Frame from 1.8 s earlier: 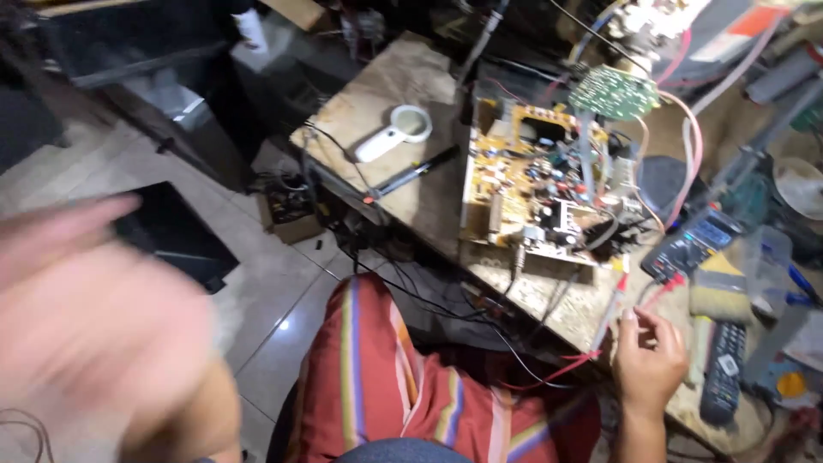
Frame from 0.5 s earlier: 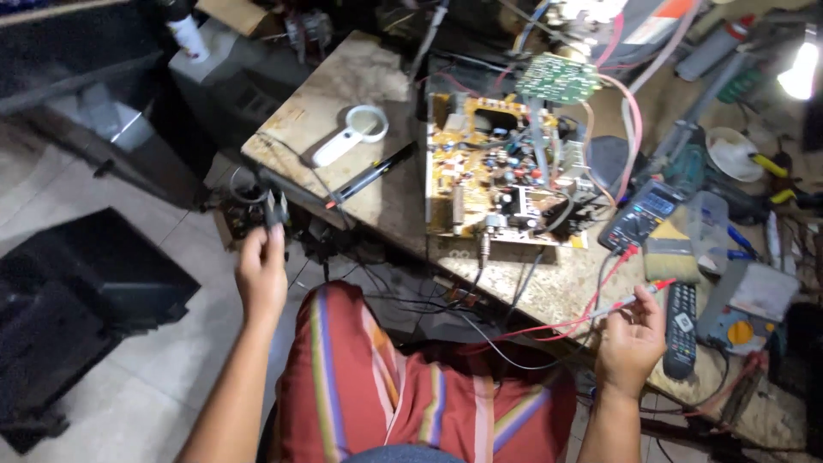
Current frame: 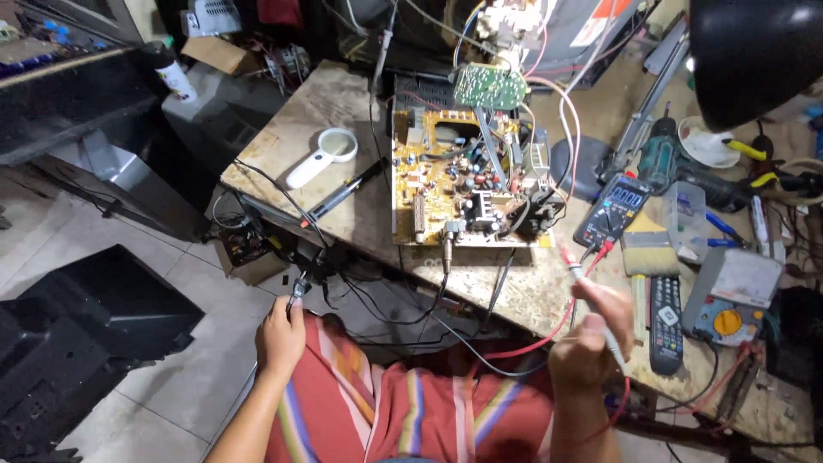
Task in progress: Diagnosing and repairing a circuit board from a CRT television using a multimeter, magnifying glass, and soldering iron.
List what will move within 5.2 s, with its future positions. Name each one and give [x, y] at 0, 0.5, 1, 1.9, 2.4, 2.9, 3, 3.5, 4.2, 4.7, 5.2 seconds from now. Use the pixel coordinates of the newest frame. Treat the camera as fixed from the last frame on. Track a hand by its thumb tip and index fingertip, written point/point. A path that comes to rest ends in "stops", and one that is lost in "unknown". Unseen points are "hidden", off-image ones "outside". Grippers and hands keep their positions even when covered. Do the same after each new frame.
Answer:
white magnifying glass: [324, 156] [324, 156] [324, 156] [324, 156] [301, 105] [396, 90] [427, 106] [490, 116] [496, 120] stops
black power plug: [297, 296] [285, 302] [287, 299] [328, 157] [289, 131] [365, 148] [386, 159] [440, 168] [443, 181] stops
red and grey multimeter probe: [592, 302] [577, 299] [599, 286] [590, 279] [584, 284] [587, 285] [586, 286] [587, 287] [592, 281] stops
left hand: [298, 306]/[292, 304] [285, 311]/[278, 315] [286, 310]/[283, 316] [322, 164]/[308, 164] [313, 140]/[292, 136] [366, 113]/[358, 90] [390, 117]/[387, 85] [431, 122]/[457, 98] [453, 131]/[453, 105] [452, 131]/[461, 109] [450, 138]/[462, 108]
right hand: [587, 319]/[584, 284] [563, 308]/[567, 293] [592, 281]/[592, 272] [580, 278]/[582, 265] [577, 283]/[576, 269] [579, 288]/[580, 272] [579, 289]/[579, 272] [579, 289]/[578, 272] [586, 289]/[584, 273] stops

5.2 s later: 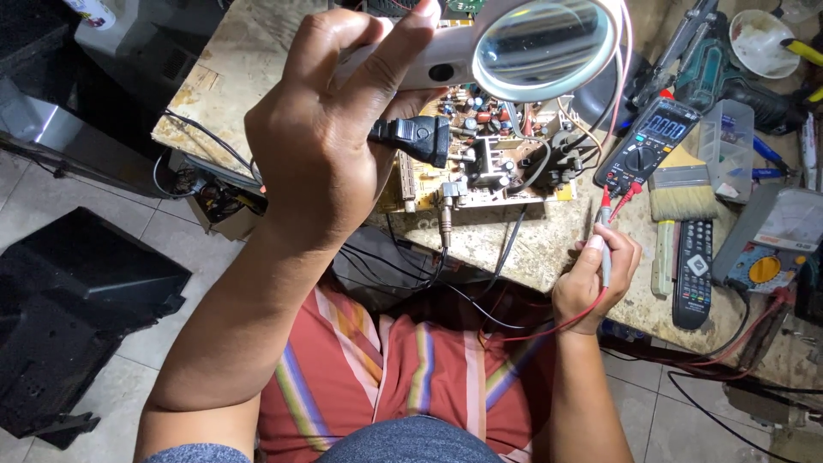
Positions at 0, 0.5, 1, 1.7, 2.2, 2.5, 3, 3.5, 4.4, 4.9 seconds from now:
white magnifying glass: [489, 54] [493, 50] [485, 44] [471, 56] [480, 48] [473, 59] [457, 64] [486, 65] [494, 55] [491, 57]
black power plug: [414, 138] [418, 132] [410, 131] [399, 141] [405, 135] [402, 144] [388, 148] [416, 146] [418, 137] [416, 138]
left hand: [420, 67]/[431, 18] [430, 63]/[437, 12] [416, 53]/[427, 10] [400, 63]/[413, 24] [411, 64]/[423, 8] [400, 71]/[416, 25] [394, 81]/[400, 32] [415, 76]/[438, 37] [430, 70]/[434, 27] [427, 65]/[439, 23]

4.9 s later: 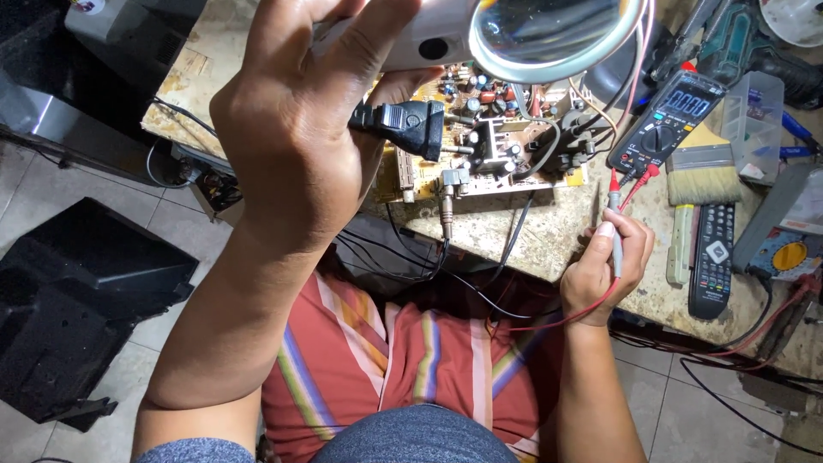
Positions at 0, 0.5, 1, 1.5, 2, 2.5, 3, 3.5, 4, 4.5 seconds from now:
white magnifying glass: [486, 28] [482, 30] [471, 36] [457, 36] [431, 41] [444, 38] [447, 41] [453, 45] [471, 56] outside
black power plug: [403, 126] [400, 129] [391, 133] [378, 136] [359, 142] [370, 139] [375, 140] [379, 142] [394, 150] [208, 84]
left hand: [412, 41]/outside [410, 44]/outside [391, 42]/outside [384, 46]/outside [357, 50]/[349, 8] [367, 49]/[352, 8] [379, 53]/[371, 12] [377, 58]/[386, 11] [394, 71]/[402, 20] [205, 70]/[161, 11]

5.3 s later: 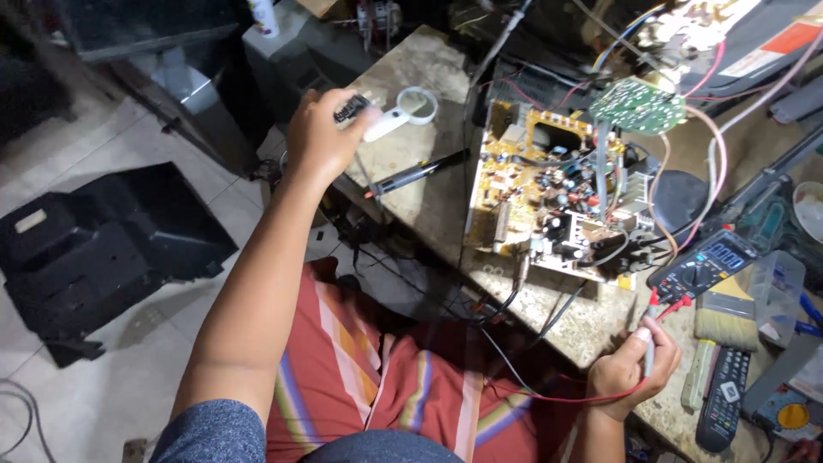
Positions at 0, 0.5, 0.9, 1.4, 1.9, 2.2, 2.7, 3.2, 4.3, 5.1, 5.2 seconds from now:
black power plug: [350, 109] [328, 213] [334, 209] [338, 203] [333, 213] stops
red and grey multimeter probe: [649, 334] [665, 347] [681, 346] [670, 263] [588, 213] [646, 213] [665, 183] [662, 172] [662, 159] [659, 164] [657, 167]
left hand: [369, 119]/[350, 103] [335, 214]/[328, 205] [339, 213]/[333, 205] [341, 205]/[335, 200] [340, 213]/[319, 194] [301, 281]/[276, 267] [304, 280]/[291, 282] [302, 280]/[290, 281] [300, 279]/[288, 283] [317, 278]/[303, 276] [317, 279]/[304, 276]
right hand: [644, 335]/[643, 320] [665, 353]/[676, 344] [679, 382]/[698, 355] [666, 292]/[680, 279] [586, 248]/[594, 231] [633, 245]/[653, 225] [663, 210]/[676, 192] [651, 201]/[670, 181] [648, 201]/[665, 182] [639, 193]/[663, 176] [641, 196]/[662, 177]

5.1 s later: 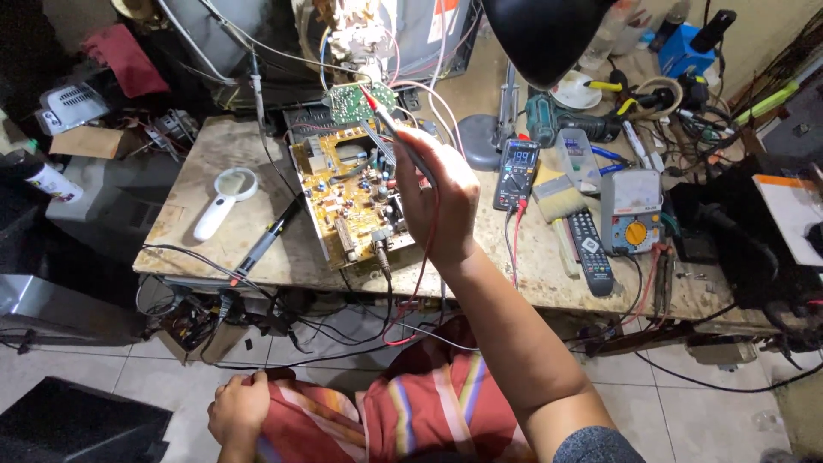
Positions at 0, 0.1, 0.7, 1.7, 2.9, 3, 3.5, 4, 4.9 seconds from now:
left hand: [259, 373]/[247, 381] [260, 374]/[248, 381] [259, 373]/[249, 380] [262, 373]/[251, 382] [264, 372]/[254, 382] [264, 373]/[253, 382] [264, 370]/[254, 379] [138, 270]/[108, 276] [115, 213]/[133, 236]

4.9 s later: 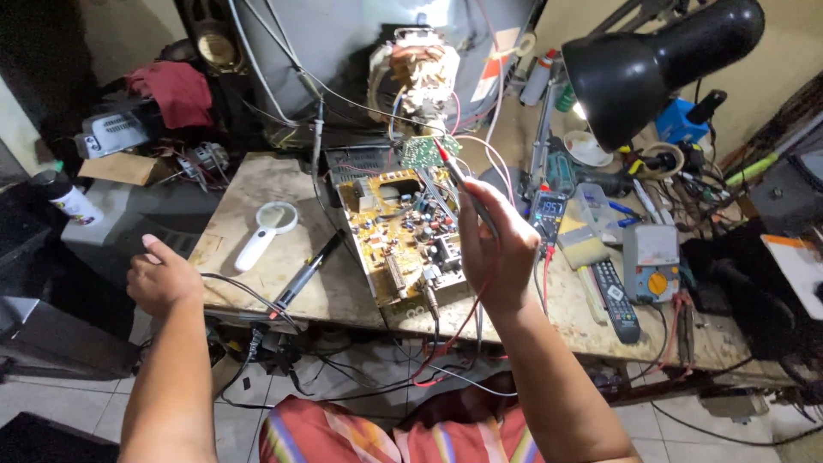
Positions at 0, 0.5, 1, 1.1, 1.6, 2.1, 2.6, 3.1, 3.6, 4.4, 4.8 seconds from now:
red and grey multimeter probe: [462, 181] [458, 186] [462, 181] [463, 183] [459, 188] [457, 185] [457, 185] [457, 185] [457, 208] [460, 196] [464, 195]
right hand: [466, 201]/[470, 185] [461, 204]/[466, 187] [462, 202]/[467, 186] [463, 203]/[468, 186] [461, 209]/[467, 190] [460, 206]/[465, 187] [459, 207]/[464, 188] [459, 209]/[464, 191] [463, 226]/[466, 211] [464, 216]/[470, 199] [466, 216]/[470, 200]

